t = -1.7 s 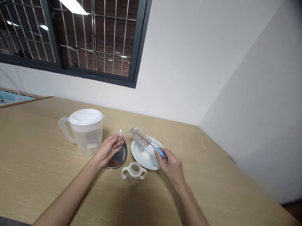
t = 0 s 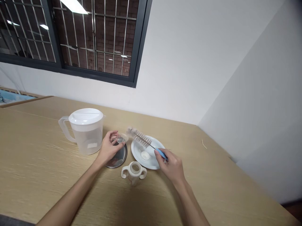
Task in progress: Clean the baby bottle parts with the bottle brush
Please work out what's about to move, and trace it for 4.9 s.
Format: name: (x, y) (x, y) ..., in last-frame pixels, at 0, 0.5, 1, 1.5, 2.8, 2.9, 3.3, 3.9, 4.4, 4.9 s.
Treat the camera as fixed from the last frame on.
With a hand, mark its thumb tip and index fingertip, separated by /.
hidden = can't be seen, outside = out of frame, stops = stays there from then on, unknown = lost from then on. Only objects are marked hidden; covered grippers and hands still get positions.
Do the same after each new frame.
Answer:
clear plastic bottle cap: (122, 139) (122, 139) (123, 139) (123, 138) (120, 134) (121, 134) (122, 135) (125, 137) (117, 140) (118, 145)
left hand: (124, 142)/(117, 132) (125, 143)/(117, 132) (125, 143)/(118, 132) (125, 142)/(119, 132) (116, 132)/(120, 136) (117, 132)/(121, 136) (119, 134)/(121, 135) (123, 141)/(120, 133) (120, 143)/(117, 133) (119, 146)/(119, 140)

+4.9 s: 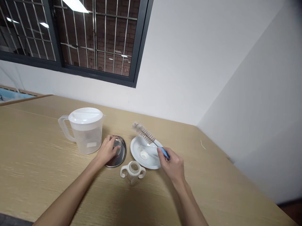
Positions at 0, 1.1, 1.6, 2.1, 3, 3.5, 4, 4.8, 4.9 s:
bottle brush with blue handle: (152, 141) (168, 134) (174, 133) (174, 133) (173, 133) (172, 134) (171, 134) stops
left hand: (118, 145)/(119, 139) (120, 139)/(118, 146) (121, 140)/(121, 144) (124, 143)/(121, 149) (113, 133)/(112, 138) (116, 135)/(114, 140) (117, 136)/(115, 142) stops
right hand: (159, 151)/(160, 150) (173, 144)/(172, 147) (179, 143)/(176, 146) (180, 143)/(176, 147) (177, 143)/(176, 146) (177, 144)/(175, 147) stops

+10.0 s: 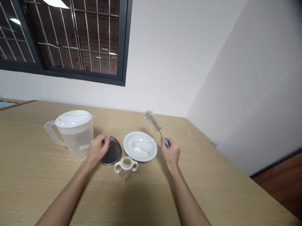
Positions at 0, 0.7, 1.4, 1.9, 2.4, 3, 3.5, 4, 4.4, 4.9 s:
bottle brush with blue handle: (158, 129) (158, 129) (158, 129) (158, 129) (158, 129) (158, 129) (159, 128) (162, 128) (163, 127) (144, 135)
clear plastic bottle cap: (109, 141) (109, 141) (109, 141) hidden hidden (109, 141) (108, 144) (107, 147) stops
white bottle collar ring: (137, 150) (137, 150) (137, 150) (137, 150) (137, 150) (137, 150) (137, 150) (131, 145) (126, 141) (120, 136)
left hand: (109, 137)/(106, 145) (109, 137)/(106, 145) (110, 137)/(106, 145) (110, 137)/(108, 141) (111, 138)/(108, 144) (111, 138)/(107, 145) (130, 139)/(127, 141) (141, 156)/(139, 147) (141, 151)/(140, 142) (120, 140)/(116, 130)
right hand: (163, 137)/(162, 140) (163, 137)/(162, 140) (162, 137)/(162, 141) (162, 137)/(162, 140) (163, 137)/(162, 141) (163, 137)/(162, 140) (164, 136)/(163, 140) (167, 136)/(164, 140) (167, 135)/(165, 140) (153, 142)/(153, 144)

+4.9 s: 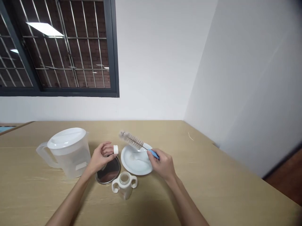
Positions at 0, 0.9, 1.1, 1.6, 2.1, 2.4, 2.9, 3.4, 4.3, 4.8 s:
bottle brush with blue handle: (140, 145) (136, 150) (136, 149) (135, 149) (136, 150) (132, 153) (132, 153) (132, 154) (134, 152) (136, 150)
white bottle collar ring: (116, 149) (111, 150) stops
left hand: (115, 154)/(111, 143) (109, 154)/(106, 145) (108, 154)/(107, 145) (111, 158)/(107, 149) (112, 157)/(107, 147) (113, 157)/(106, 147) (112, 156)/(105, 147) (111, 156)/(105, 147) stops
right hand: (150, 153)/(150, 154) (144, 157)/(145, 157) (146, 156)/(146, 156) (145, 156)/(146, 157) (145, 156)/(146, 157) (142, 159)/(143, 158) (142, 159)/(143, 158) (142, 160)/(143, 159) (144, 159)/(144, 158) (145, 157)/(145, 157)

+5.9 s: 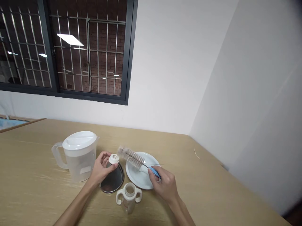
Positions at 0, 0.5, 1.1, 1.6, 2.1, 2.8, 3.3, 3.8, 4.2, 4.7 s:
left hand: (117, 164)/(111, 157) (115, 160)/(115, 153) (117, 164)/(116, 152) (117, 165)/(115, 153) (117, 165)/(114, 153) (118, 165)/(115, 153) (118, 164)/(114, 154) stops

